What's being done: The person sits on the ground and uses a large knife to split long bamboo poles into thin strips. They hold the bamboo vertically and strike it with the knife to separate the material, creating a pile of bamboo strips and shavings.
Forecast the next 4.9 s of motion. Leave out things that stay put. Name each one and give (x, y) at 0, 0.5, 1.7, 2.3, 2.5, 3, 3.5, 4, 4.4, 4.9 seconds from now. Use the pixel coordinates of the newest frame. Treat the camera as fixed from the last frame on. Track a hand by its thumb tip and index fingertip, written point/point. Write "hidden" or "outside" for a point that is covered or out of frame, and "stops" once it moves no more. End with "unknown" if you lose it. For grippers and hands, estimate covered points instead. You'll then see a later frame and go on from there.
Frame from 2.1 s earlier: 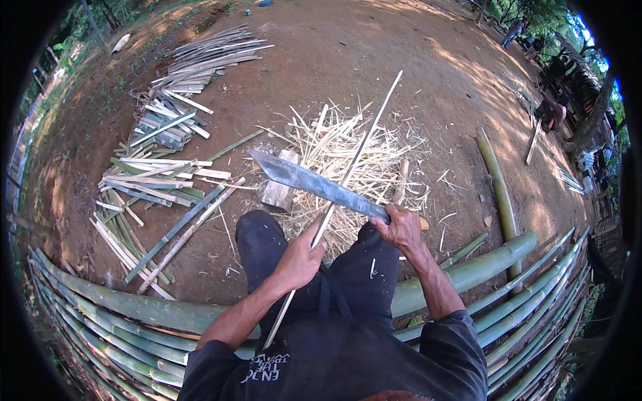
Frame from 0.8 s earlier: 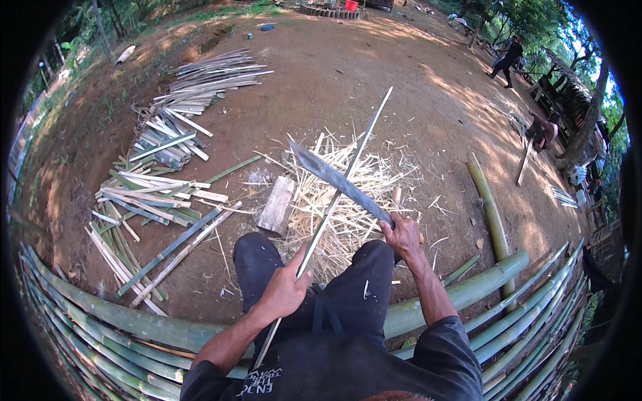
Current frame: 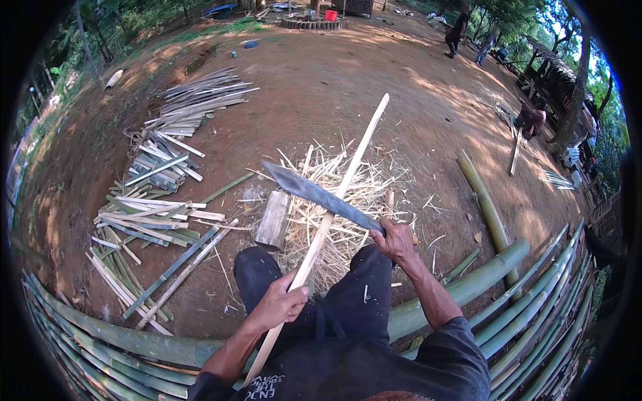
large machete with wooden handle: (337, 206) (376, 172) (326, 226) (381, 170) (382, 171) (387, 166) (397, 166) (411, 166) (413, 170) (438, 158)
long bamboo strip, green on one side: (321, 235) (326, 237) (324, 211) (326, 228) (333, 223) (331, 224) (339, 230) (342, 238) stops
left hand: (308, 294)/(310, 269) (304, 304)/(308, 282) (296, 295)/(301, 278) (292, 312)/(298, 293) (288, 320)/(296, 299) (286, 326)/(293, 304) (283, 335)/(291, 312) (284, 338)/(292, 316) (282, 339)/(289, 317) (280, 344)/(289, 323)
right hand: (372, 226)/(384, 227) (394, 204)/(405, 210) (361, 241)/(379, 236) (400, 199)/(412, 208) (403, 201)/(415, 208) (404, 195)/(415, 205) (416, 187)/(423, 201) (421, 184)/(429, 201) (420, 190)/(427, 208) (442, 189)/(438, 210)

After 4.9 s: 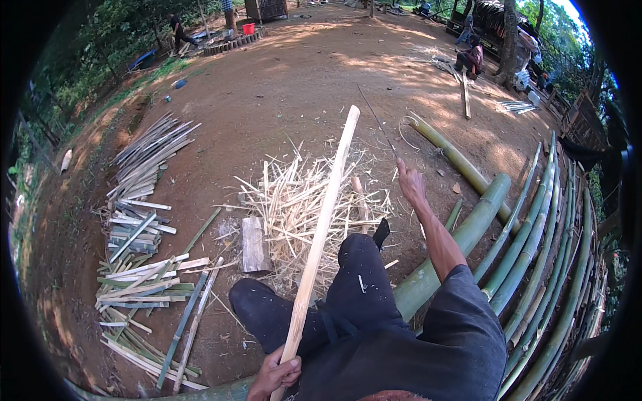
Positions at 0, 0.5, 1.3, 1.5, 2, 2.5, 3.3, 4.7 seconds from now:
large machete with wooden handle: (382, 130) (323, 187) (362, 138) (326, 184) (308, 174) (335, 125) (301, 233) (377, 136)
long bamboo strip, green on one side: (317, 247) (299, 242) (287, 232) (273, 233) (281, 246) (291, 242) (281, 219) (285, 243)
left hand: (297, 362)/(299, 340) (292, 344)/(297, 321) (291, 323)/(285, 299) (283, 297)/(276, 275) (286, 314)/(278, 290) (287, 339)/(277, 314) (284, 311)/(287, 296) (286, 357)/(286, 333)
right hand: (397, 159)/(402, 179) (360, 195)/(375, 191) (385, 173)/(389, 190) (360, 208)/(375, 210) (343, 190)/(361, 188) (361, 154)/(375, 161) (337, 238)/(352, 225) (372, 148)/(380, 163)

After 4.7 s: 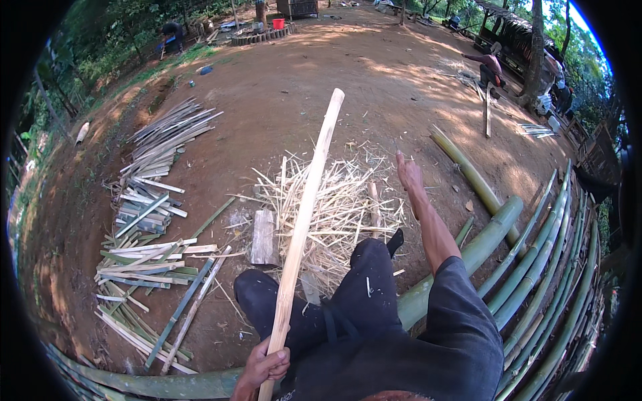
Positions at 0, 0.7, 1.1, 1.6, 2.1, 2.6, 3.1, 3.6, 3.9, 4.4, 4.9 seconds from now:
large machete with wooden handle: (397, 145) (351, 172) (337, 184) (295, 233) (303, 221) (314, 211) (325, 205) (357, 141) (301, 252) (302, 244) (316, 177)
long bamboo strip, green on one side: (298, 241) (308, 250) (311, 249) (281, 253) (282, 262) (291, 267) (283, 265) (280, 277) stops
left hand: (284, 353)/(288, 329) (300, 314)/(314, 308) (302, 308)/(317, 314) (282, 280)/(292, 282) (281, 288)/(292, 292) (288, 313)/(297, 318) (287, 304)/(292, 306) (282, 323)/(290, 324) (283, 306)/(285, 309) (285, 311)/(288, 314) (285, 323)/(287, 326)
right hand: (391, 156)/(397, 172) (333, 199)/(329, 196) (320, 214)/(320, 216) (332, 250)/(347, 244) (334, 242)/(350, 240) (349, 223)/(363, 222) (357, 227)/(370, 225) (368, 169)/(380, 182) (343, 252)/(356, 240) (340, 239)/(356, 229) (349, 194)/(365, 196)

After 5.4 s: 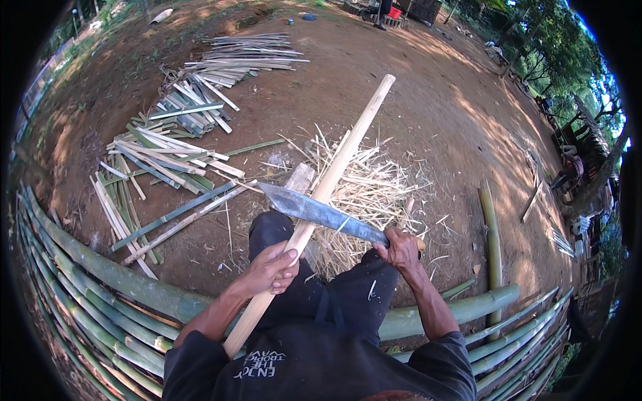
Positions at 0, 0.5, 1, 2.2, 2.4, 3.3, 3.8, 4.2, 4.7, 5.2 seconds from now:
large machete with wooden handle: (339, 221) (388, 168) (399, 235) (382, 265) stops
long bamboo strip, green on one side: (306, 226) (312, 226) (278, 196) (304, 226) (306, 228) (307, 240) stops
left hand: (294, 253)/(302, 261) (287, 274)/(293, 281) (272, 188)/(286, 194) (293, 179)/(298, 183) (296, 182)/(298, 188) (300, 211)/(304, 209) (299, 214)/(304, 213) stops
right hand: (378, 236)/(391, 232) (408, 200)/(416, 209) (395, 255)/(385, 259) (384, 275)/(370, 280) stops

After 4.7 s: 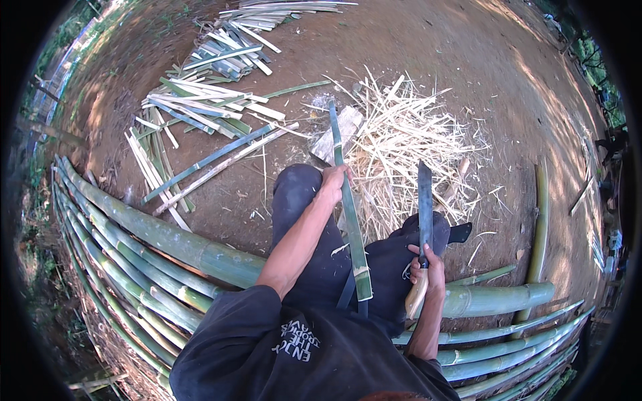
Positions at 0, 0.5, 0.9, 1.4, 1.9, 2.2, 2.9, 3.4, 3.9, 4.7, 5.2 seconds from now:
large machete with wooden handle: (425, 231) (425, 231) (426, 231) (426, 175) (399, 167) (393, 168) (471, 129) (534, 135) (527, 145) (483, 136) (483, 133)
long bamboo strip, green on one side: (346, 193) (347, 193) (348, 196) (322, 174) (332, 166) (337, 169) (369, 173) (398, 173) (407, 178) (382, 160) (374, 166)
left hand: (347, 165)/(349, 167) (341, 163)/(346, 165) (339, 162)/(345, 165) (339, 140)/(341, 146) (332, 178)/(335, 179) (334, 184)/(340, 182) (313, 235)/(322, 221) (297, 263)/(307, 246) (334, 243)/(342, 225) (327, 228)/(338, 212) (332, 227)/(341, 198)
right hand: (428, 244)/(411, 248) (429, 243)/(412, 248) (429, 243)/(412, 248) (423, 218)/(423, 220) (436, 200)/(439, 192) (437, 204)/(443, 195) (485, 180)/(488, 178) (523, 170)/(521, 179) (514, 190)/(511, 195) (492, 199)/(496, 191) (494, 199)/(497, 194)

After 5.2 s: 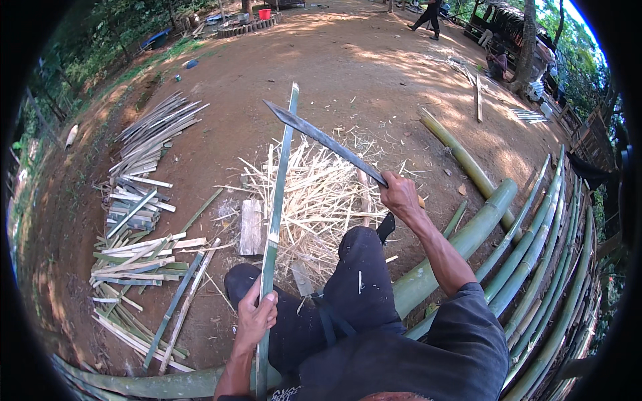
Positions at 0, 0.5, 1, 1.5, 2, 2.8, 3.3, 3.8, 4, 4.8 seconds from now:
large machete with wooden handle: (339, 149) (310, 220) (309, 222) (326, 174) (349, 135) (329, 182) (358, 127) (345, 144) (380, 107) (331, 129)
long bamboo strip, green on one side: (273, 237) (274, 249) (275, 254) (287, 248) (298, 237) (282, 225) (283, 230) (288, 230) (284, 232) (266, 227)
left hand: (274, 296)/(268, 273) (280, 288)/(272, 265) (282, 288)/(276, 266) (285, 304)/(277, 280) (282, 325)/(277, 301) (269, 307)/(262, 283) (267, 318)/(259, 295) (267, 323)/(261, 301) (264, 325)/(257, 302) (256, 314)/(247, 291)
right hand: (383, 185)/(384, 179) (367, 224)/(364, 216) (364, 224)/(362, 216) (373, 192)/(374, 189) (386, 161)/(388, 161) (381, 190)/(381, 184) (396, 161)/(397, 159) (391, 158)/(392, 155) (401, 139)/(405, 142) (374, 160)/(376, 158)

